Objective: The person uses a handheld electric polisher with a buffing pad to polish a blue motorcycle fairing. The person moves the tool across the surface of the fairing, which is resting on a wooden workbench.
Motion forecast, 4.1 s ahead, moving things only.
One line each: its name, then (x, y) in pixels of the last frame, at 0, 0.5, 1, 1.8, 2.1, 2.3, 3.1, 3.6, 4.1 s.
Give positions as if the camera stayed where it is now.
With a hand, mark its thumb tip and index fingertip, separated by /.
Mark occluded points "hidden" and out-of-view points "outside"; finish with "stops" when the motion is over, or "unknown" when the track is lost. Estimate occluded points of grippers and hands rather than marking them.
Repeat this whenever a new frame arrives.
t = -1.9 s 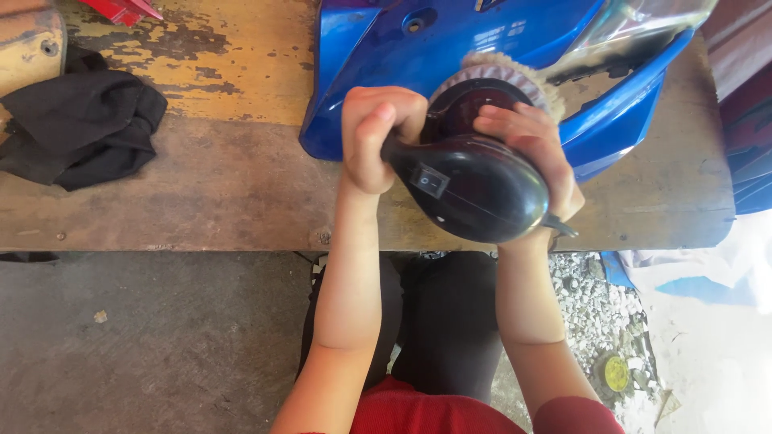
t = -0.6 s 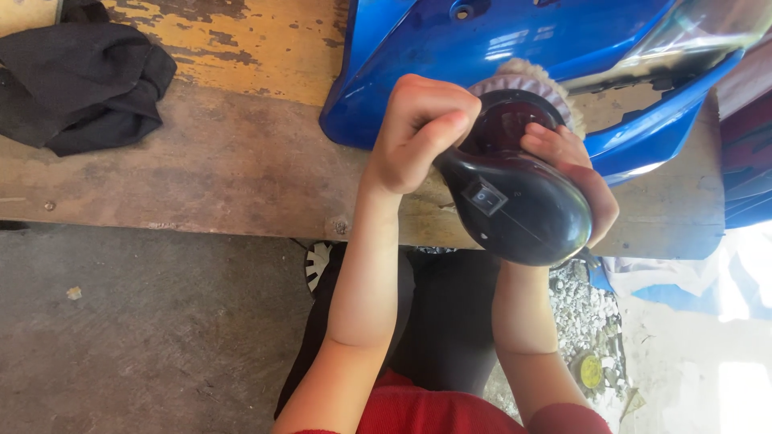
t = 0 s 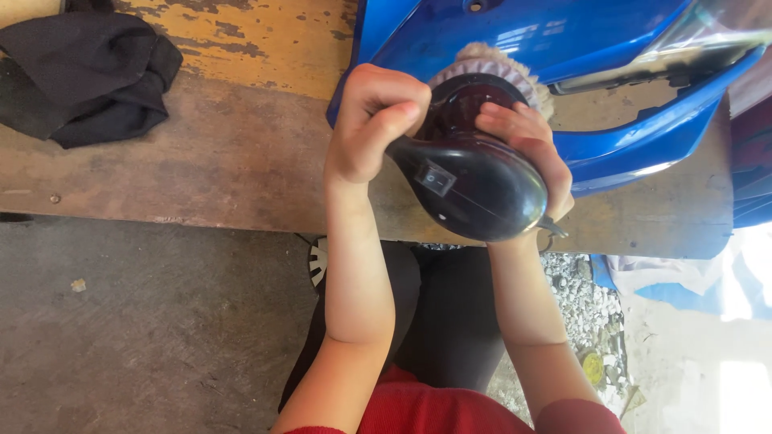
black electric polisher with buffing pad: (473, 157) (436, 144) (403, 130) (343, 123) (341, 120) (344, 122) (712, 251) (735, 266) (737, 272)
blue motorcycle fairing: (555, 30) (555, 30) (555, 30) (555, 30) (555, 30) (555, 30) (563, 37) (608, 68) (602, 62)
left hand: (409, 115)/(388, 130) (365, 109)/(348, 125) (328, 101)/(325, 124) (249, 93)/(264, 124) (255, 96)/(267, 125) (243, 101)/(264, 129) (536, 181)/(522, 143) (591, 200)/(610, 181) (635, 177)/(619, 159)
right hand: (477, 151)/(517, 140) (421, 139)/(465, 121) (389, 129)/(421, 104) (330, 137)/(351, 95) (328, 133)/(345, 93) (332, 137)/(350, 93) (739, 315)/outside (738, 326)/outside (748, 345)/outside

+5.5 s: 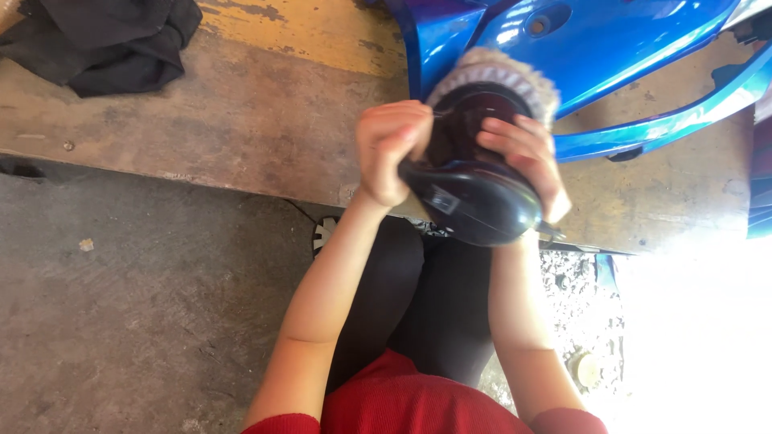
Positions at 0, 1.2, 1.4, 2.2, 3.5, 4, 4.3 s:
black electric polisher with buffing pad: (478, 163) (427, 173) (447, 165) (421, 164) (491, 181) (527, 179) (530, 175)
left hand: (414, 135)/(403, 156) (351, 151)/(358, 173) (371, 138)/(374, 162) (341, 142)/(356, 168) (423, 155)/(413, 175) (468, 142)/(447, 164) (466, 129)/(444, 155)
right hand: (491, 161)/(519, 161) (425, 173)/(454, 165) (445, 162)/(477, 153) (419, 163)/(447, 150) (493, 175)/(531, 180) (537, 171)/(570, 174) (546, 171)/(576, 170)

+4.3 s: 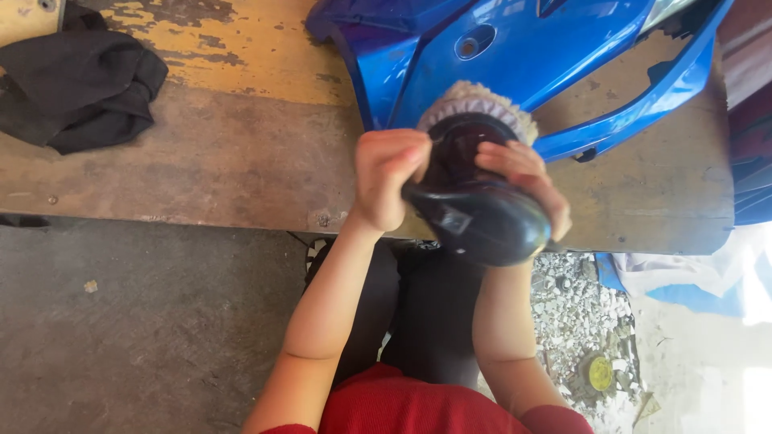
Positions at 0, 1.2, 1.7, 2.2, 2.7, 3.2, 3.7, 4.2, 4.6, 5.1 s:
black electric polisher with buffing pad: (479, 184) (462, 142) (453, 136) (446, 132) (440, 131) (427, 130) (387, 141) (369, 166) (366, 167) (402, 157)
left hand: (411, 149)/(400, 174) (381, 102)/(388, 140) (367, 94)/(380, 138) (364, 92)/(380, 136) (349, 94)/(380, 136) (330, 100)/(362, 138) (286, 118)/(320, 156) (266, 156)/(308, 178) (267, 157)/(310, 179) (309, 145)/(337, 172)
right hand: (494, 179)/(521, 175) (467, 132)/(500, 117) (455, 125)/(491, 110) (454, 124)/(491, 105) (422, 138)/(471, 101) (426, 123)/(462, 100) (390, 132)/(417, 119) (365, 163)/(385, 147) (366, 165)/(382, 144) (406, 152)/(429, 135)

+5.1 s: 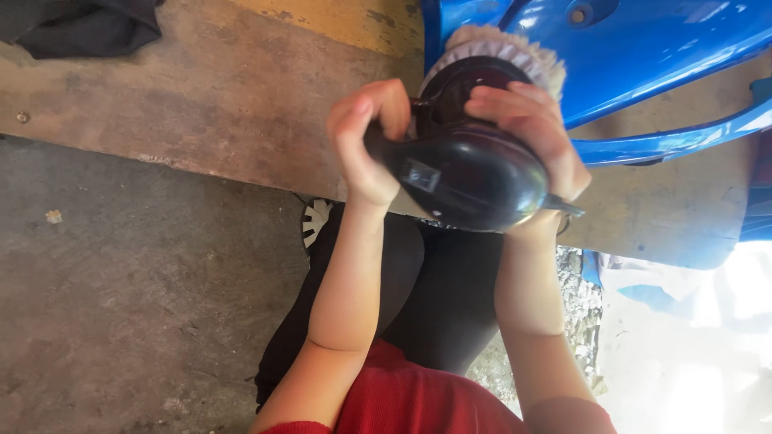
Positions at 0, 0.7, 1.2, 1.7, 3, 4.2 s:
black electric polisher with buffing pad: (474, 142) (524, 110) (533, 91) (528, 74) (566, 114) (657, 117)
left hand: (367, 106)/(384, 141) (429, 27)/(431, 83) (432, 8)/(428, 77) outside/(417, 64) (468, 28)/(451, 92) (592, 14)/(547, 71)
right hand: (482, 137)/(516, 123) (490, 126)/(585, 73) (495, 110)/(593, 54) (497, 80)/(589, 27) (602, 97)/(638, 91) (648, 111)/(727, 104)

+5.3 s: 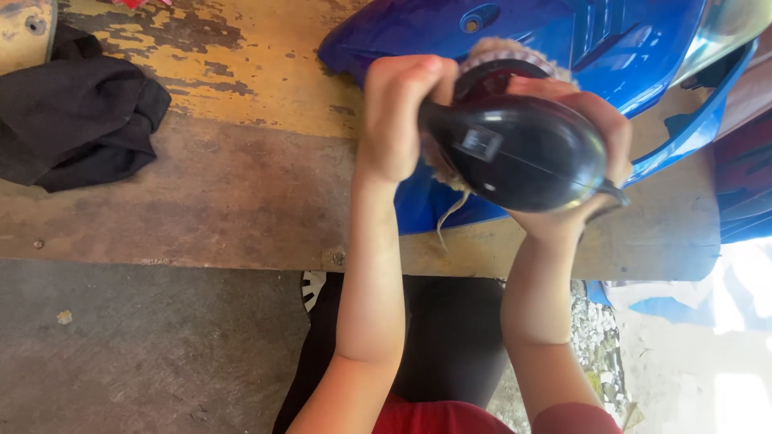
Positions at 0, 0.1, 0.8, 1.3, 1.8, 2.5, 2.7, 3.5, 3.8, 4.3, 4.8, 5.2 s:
black electric polisher with buffing pad: (516, 133) (537, 139) (495, 119) (498, 110) (501, 114) (460, 109) (451, 117) (459, 129) (432, 134) (434, 134) (483, 88) (513, 86)
left hand: (427, 58)/(425, 111) (447, 64)/(440, 114) (399, 49)/(412, 101) (392, 37)/(409, 92) (397, 40)/(405, 102) (358, 56)/(372, 112) (344, 65)/(358, 120) (349, 80)/(362, 123) (332, 93)/(342, 137) (337, 91)/(345, 134) (379, 17)/(381, 76) (404, 10)/(405, 70)
right hand: (478, 141)/(561, 97) (484, 143)/(571, 104) (453, 130)/(541, 83) (443, 142)/(550, 71) (440, 144)/(536, 81) (424, 127)/(497, 75) (425, 136)/(494, 81) (443, 134)/(495, 96) (423, 144)/(465, 107) (429, 140)/(469, 105) (441, 119)/(525, 37) (461, 122)/(559, 35)

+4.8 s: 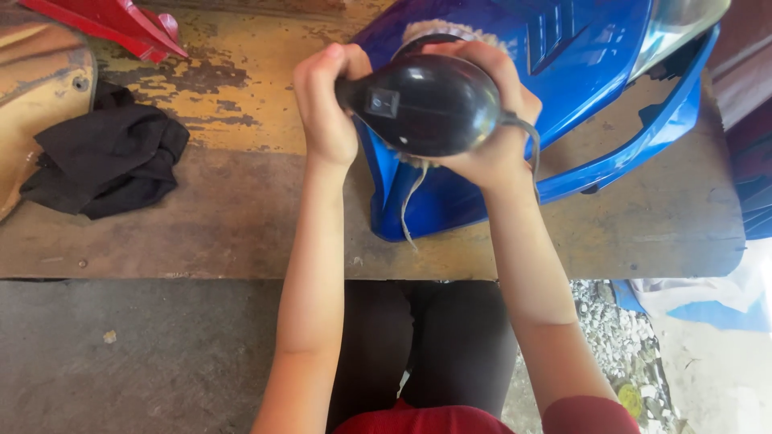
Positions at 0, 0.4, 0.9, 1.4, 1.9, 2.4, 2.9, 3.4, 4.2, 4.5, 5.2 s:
black electric polisher with buffing pad: (432, 99) (459, 94) (464, 78) (437, 73) (502, 69) (544, 67) (589, 72) (608, 81) (508, 5) outside outside
left hand: (332, 51)/(347, 99) (354, 42)/(368, 92) (357, 28)/(378, 78) (336, 25)/(370, 53) (394, 15)/(417, 53) outside/(456, 49) outside/(491, 33) outside/(497, 44) outside outside outside
right hand: (396, 130)/(454, 51) (417, 131)/(487, 45) (423, 115)/(492, 24) (415, 112)/(474, 18) (469, 111)/(557, 16) (507, 111)/(616, 15) (533, 103)/(671, 18) (541, 113)/(674, 32) (472, 46)/outside (492, 50)/outside (445, 27)/outside

